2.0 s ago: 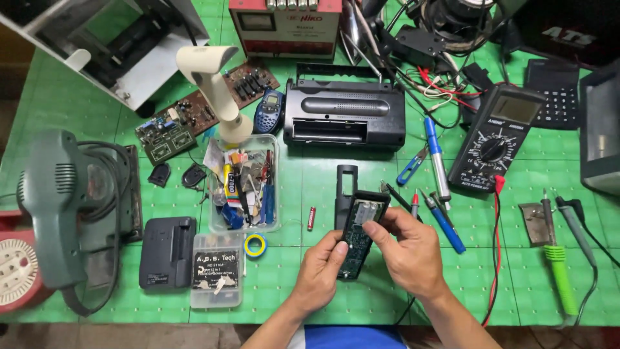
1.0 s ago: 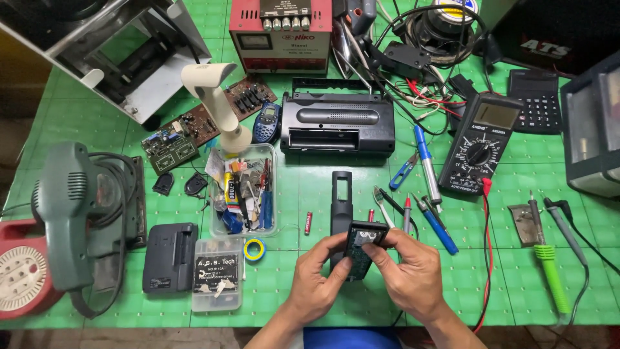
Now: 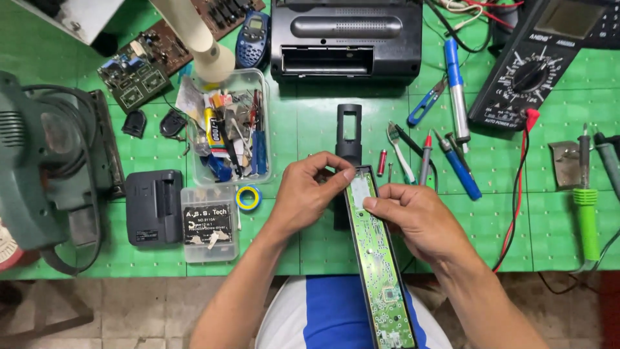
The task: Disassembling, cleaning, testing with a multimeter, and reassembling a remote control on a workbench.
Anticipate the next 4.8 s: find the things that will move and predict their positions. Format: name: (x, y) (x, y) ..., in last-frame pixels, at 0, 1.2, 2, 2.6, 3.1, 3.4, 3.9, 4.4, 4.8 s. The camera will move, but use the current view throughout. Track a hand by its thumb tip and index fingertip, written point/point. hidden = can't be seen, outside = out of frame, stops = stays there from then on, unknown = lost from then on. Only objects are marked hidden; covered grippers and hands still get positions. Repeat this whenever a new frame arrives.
remote front half with green circuit board: (378, 260) (375, 248) (371, 254) (364, 253) (363, 251) (361, 248) (328, 232) (309, 218) (311, 213)
left hand: (352, 171)/(349, 168) (348, 166)/(348, 166) (349, 171)/(349, 169) (357, 184)/(355, 174) (356, 182)/(360, 176) (358, 186)/(360, 166) (328, 222)/(334, 198) (306, 208)/(313, 193) (309, 203)/(314, 192)
right hand: (368, 201)/(375, 209) (363, 190)/(364, 202) (369, 193)/(366, 206) (366, 202)/(364, 215) (368, 207)/(362, 217) (370, 205)/(364, 215) (337, 195)/(336, 203) (328, 164)/(370, 158) (344, 166)/(371, 156)

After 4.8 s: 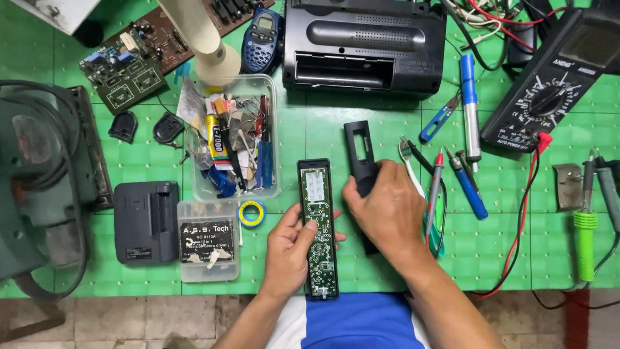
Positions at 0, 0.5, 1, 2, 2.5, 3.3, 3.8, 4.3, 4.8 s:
remote front half with green circuit board: (319, 230) (323, 228) (324, 228) (331, 220) (340, 227) stops
black remote back cover: (364, 179) (405, 194) (415, 222) (403, 237) (389, 234) (413, 237) stops
grey multimeter probe with red tip: (435, 188) (435, 188) (435, 188) (435, 188) (435, 188) (435, 188) (435, 188) (443, 195) (472, 216)
left hand: (317, 220)/(322, 207) (322, 220)/(328, 202) (323, 222)/(322, 195) (326, 215)/(312, 183) (330, 220)/(319, 191) (337, 214)/(328, 187) (339, 214)/(331, 185) (368, 200)/(374, 190) (377, 190)/(384, 194)
right hand: (352, 180)/(380, 171) (418, 187)/(376, 174) (420, 227)/(383, 217) (392, 209)/(378, 211) (388, 215)/(385, 209) (450, 199)/(451, 196) (507, 175)/(508, 176) (444, 194)/(449, 175) (465, 215)/(484, 202)

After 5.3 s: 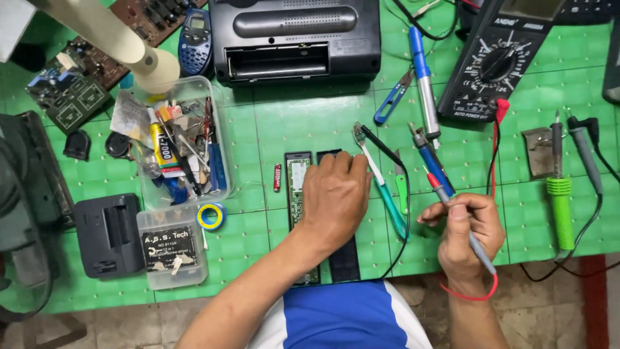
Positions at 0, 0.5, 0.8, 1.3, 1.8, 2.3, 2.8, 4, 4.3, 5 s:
grey multimeter probe with red tip: (461, 223) (446, 186) (448, 187) (404, 207) (411, 202) (415, 203) (430, 181) (400, 250) (401, 210) (391, 214)
black multimeter probe: (381, 145) (381, 145) (381, 145) (381, 145) (381, 145) (381, 145) (381, 145) (316, 207) (309, 207) (310, 202)
left hand: (367, 174)/(358, 169) (400, 207)/(390, 207) (396, 236)/(390, 238) (328, 208)/(331, 200) (318, 188)/(325, 179) (328, 183)/(332, 170) (330, 186)/(335, 172) (324, 213)/(317, 197) (318, 203)/(320, 193) (321, 196)/(322, 190)
right hand: (457, 206)/(452, 204) (428, 175)/(438, 171) (430, 175)/(442, 169) (384, 202)/(389, 193) (390, 193)/(400, 189) (392, 195)/(403, 189) (416, 171)/(417, 166) (386, 236)/(397, 209) (376, 192)/(372, 186) (368, 197)/(362, 194)

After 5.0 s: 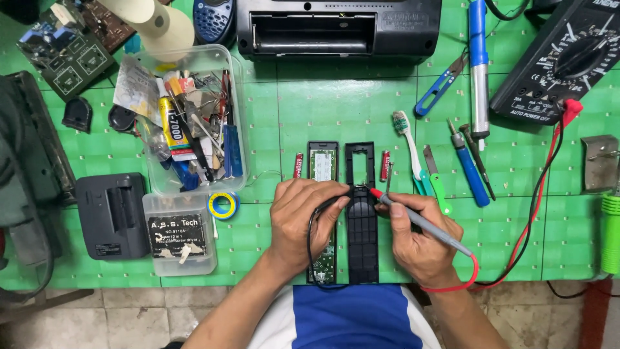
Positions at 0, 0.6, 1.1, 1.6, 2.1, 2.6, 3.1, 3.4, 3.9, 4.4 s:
grey multimeter probe with red tip: (421, 222) (420, 222) (417, 224) (410, 228) (416, 232) (419, 229) (416, 221) stops
black multimeter probe: (332, 201) (333, 201) (331, 201) (334, 201) (331, 203) (324, 203) (326, 198) (329, 192) (334, 183) (332, 184)
left hand: (347, 197)/(349, 190) (350, 197)/(350, 192) (347, 195)/(348, 192) (346, 197)/(348, 191) (343, 198)/(346, 196) (339, 198)/(340, 195) (341, 195)/(345, 193) (345, 190)/(345, 189) (346, 184)/(344, 183) (345, 185)/(344, 184)
right hand: (397, 200)/(390, 195) (398, 200)/(391, 196) (395, 203)/(390, 201) (386, 209)/(383, 203) (392, 217)/(391, 202) (391, 212)/(391, 200) (390, 200)/(383, 197) (388, 197)/(383, 196) (388, 200)/(388, 194) (386, 202)/(388, 193)

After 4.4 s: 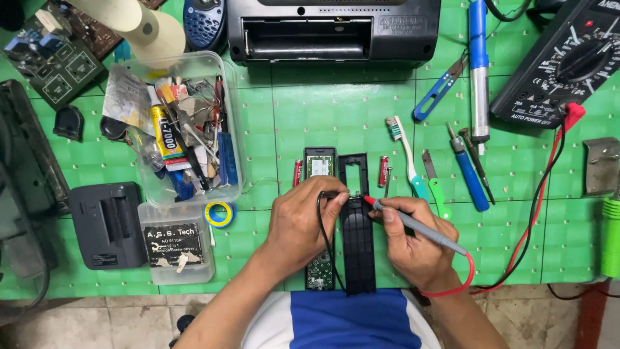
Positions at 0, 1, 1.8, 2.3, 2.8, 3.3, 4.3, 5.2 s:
black remote back cover: (357, 223) (357, 223) (357, 223) (357, 223) (370, 226) (371, 214) (358, 232) (316, 180)
grey multimeter probe with red tip: (416, 226) (417, 227) (481, 220) (507, 298) stops
black multimeter probe: (329, 195) (332, 193) (441, 186) (432, 163) (442, 187) stops
small green-handled knife: (435, 187) (435, 187) (435, 187) (435, 187) (435, 187) (435, 187) hidden (358, 231)
left hand: (343, 194)/(342, 192) (344, 192)/(342, 192) (438, 204)/(457, 181) (440, 177)/(459, 133) (397, 217)/(344, 163) (380, 209)/(339, 167) (362, 210)/(372, 201) (343, 181)/(355, 161)
right hand: (385, 210)/(387, 200) (386, 210)/(386, 203) (479, 214)/(456, 187) (504, 211)/(491, 192) (369, 277)/(389, 264) (428, 250)/(425, 245) (445, 180)/(452, 184) (349, 238)/(370, 224)

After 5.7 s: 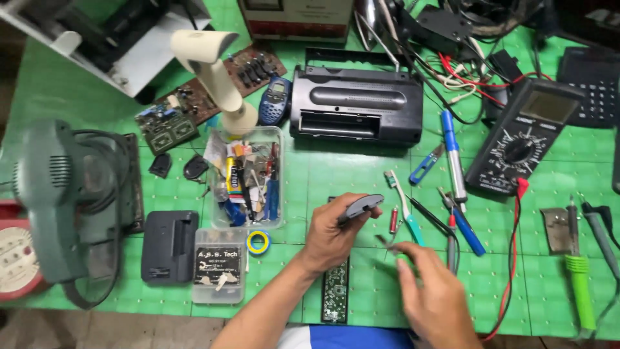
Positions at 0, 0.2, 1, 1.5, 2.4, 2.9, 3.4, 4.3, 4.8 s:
black remote back cover: (358, 209) (361, 209) (364, 213) (364, 214) (364, 214) (365, 215) (367, 217) (346, 216) (300, 235)
small green-handled knife: (398, 253) (408, 250) (386, 244) (385, 244) (380, 241) (381, 241) (392, 242) (407, 242) (404, 245)
left hand: (369, 213)/(376, 200) (370, 213)/(378, 201) (368, 217)/(376, 205) (366, 217)/(376, 206) (368, 218)/(376, 206) (369, 218)/(378, 206) (367, 218)/(378, 207) (359, 215)/(359, 214) (308, 232)/(308, 228)
right hand: (400, 266)/(395, 248) (404, 255)/(400, 237) (373, 234)/(371, 231) (374, 233)/(372, 231) (375, 234)/(376, 249) (377, 232)/(375, 244) (385, 228)/(387, 248) (406, 239)/(405, 232) (390, 254)/(394, 250)

